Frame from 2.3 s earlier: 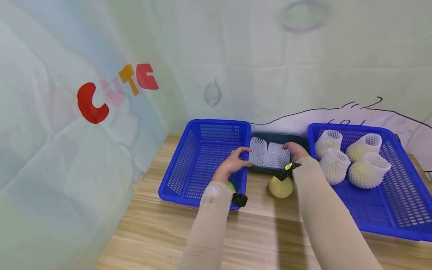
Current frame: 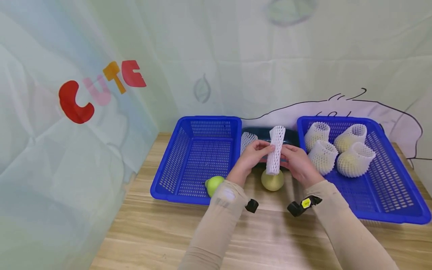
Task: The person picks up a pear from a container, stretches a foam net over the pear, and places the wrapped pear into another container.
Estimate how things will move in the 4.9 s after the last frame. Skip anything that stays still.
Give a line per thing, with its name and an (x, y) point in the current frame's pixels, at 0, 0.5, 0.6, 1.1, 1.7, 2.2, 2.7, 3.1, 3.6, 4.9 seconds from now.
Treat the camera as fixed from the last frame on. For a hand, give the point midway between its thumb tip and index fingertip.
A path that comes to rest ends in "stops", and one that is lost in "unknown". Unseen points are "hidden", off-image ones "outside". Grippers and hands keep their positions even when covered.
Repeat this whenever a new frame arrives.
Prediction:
yellow pear: (273, 181) (273, 181) (273, 181) (273, 181) (273, 181) (272, 178) (271, 175) (265, 166) (263, 165) (275, 147)
white foam net: (275, 150) (276, 155) (275, 156) (273, 148) (247, 141) (234, 139) (233, 139) (235, 139) (240, 138) (275, 139)
left hand: (264, 146) (264, 151) (262, 151) (260, 141) (242, 134) (225, 130) (225, 131) (227, 131) (232, 131) (269, 143)
right hand: (267, 146) (267, 151) (269, 151) (276, 145) (270, 158) (265, 174) (262, 175) (256, 165) (256, 164) (275, 144)

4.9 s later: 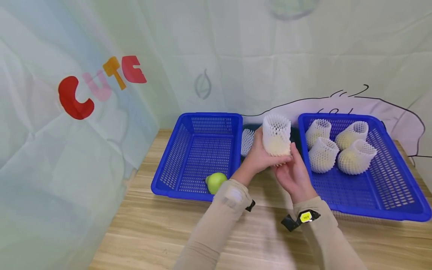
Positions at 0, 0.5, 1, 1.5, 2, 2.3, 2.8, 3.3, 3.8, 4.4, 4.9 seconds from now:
yellow pear: (277, 145) (276, 144) (276, 143) (274, 142) (286, 142) (317, 141) (335, 175) (325, 184) (335, 187) stops
white foam net: (277, 137) (276, 140) (276, 138) (276, 138) (289, 139) (320, 137) (336, 171) (325, 180) (338, 182) stops
left hand: (271, 141) (265, 145) (265, 145) (264, 143) (269, 142) (253, 140) (231, 164) (231, 164) (231, 164) (228, 159) (209, 167)
right hand: (276, 141) (278, 143) (277, 142) (278, 137) (275, 138) (305, 138) (325, 165) (315, 176) (314, 174) (287, 161) (289, 163)

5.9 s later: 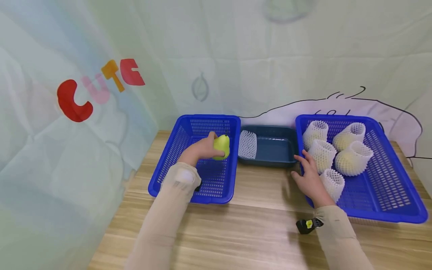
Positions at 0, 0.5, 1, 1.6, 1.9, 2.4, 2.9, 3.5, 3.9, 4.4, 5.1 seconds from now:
green pear: (221, 147) (239, 133) (260, 140) (272, 161) (275, 168) (272, 178) (271, 180) (271, 179) (268, 183) stops
left hand: (213, 146) (230, 131) (250, 138) (261, 158) (264, 164) (263, 173) (262, 176) (260, 174) (258, 168) (229, 171) (228, 174)
right hand: (284, 164) (284, 163) (292, 159) (294, 158) (294, 158) (294, 158) (294, 158) (294, 158) (294, 158) (275, 136) (241, 141)

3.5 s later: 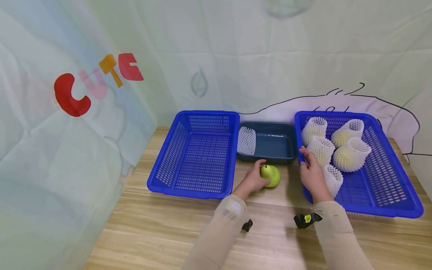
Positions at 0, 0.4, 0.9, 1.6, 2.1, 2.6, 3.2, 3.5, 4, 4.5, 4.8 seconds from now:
white foam net: (247, 141) (247, 141) (247, 141) (246, 142) (247, 139) (269, 133) (273, 146) (268, 145) (266, 148) (248, 142) (244, 142)
left hand: (258, 170) (256, 165) (228, 167) (226, 170) (227, 168) (228, 158) (246, 142) (248, 140) (256, 141) (240, 134) (235, 134)
right hand: (293, 155) (292, 155) (274, 132) (240, 137) (245, 133) (265, 126) (283, 140) (273, 141) (265, 141) (268, 146) (262, 160)

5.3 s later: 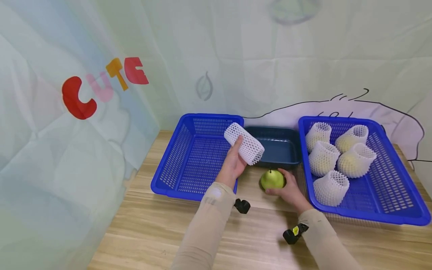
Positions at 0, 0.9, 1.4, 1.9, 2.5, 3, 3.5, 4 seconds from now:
green pear: (272, 180) (268, 170) (262, 161) (264, 156) (266, 149) (265, 145) (265, 145) hidden
white foam net: (244, 143) (241, 142) (247, 140) (258, 144) (264, 142) (265, 140) (268, 141) hidden
left hand: (235, 135) (231, 135) (242, 140) (253, 147) stops
right hand: (265, 178) (261, 167) (259, 159) (263, 150) (266, 148) (266, 149) (265, 137) unknown

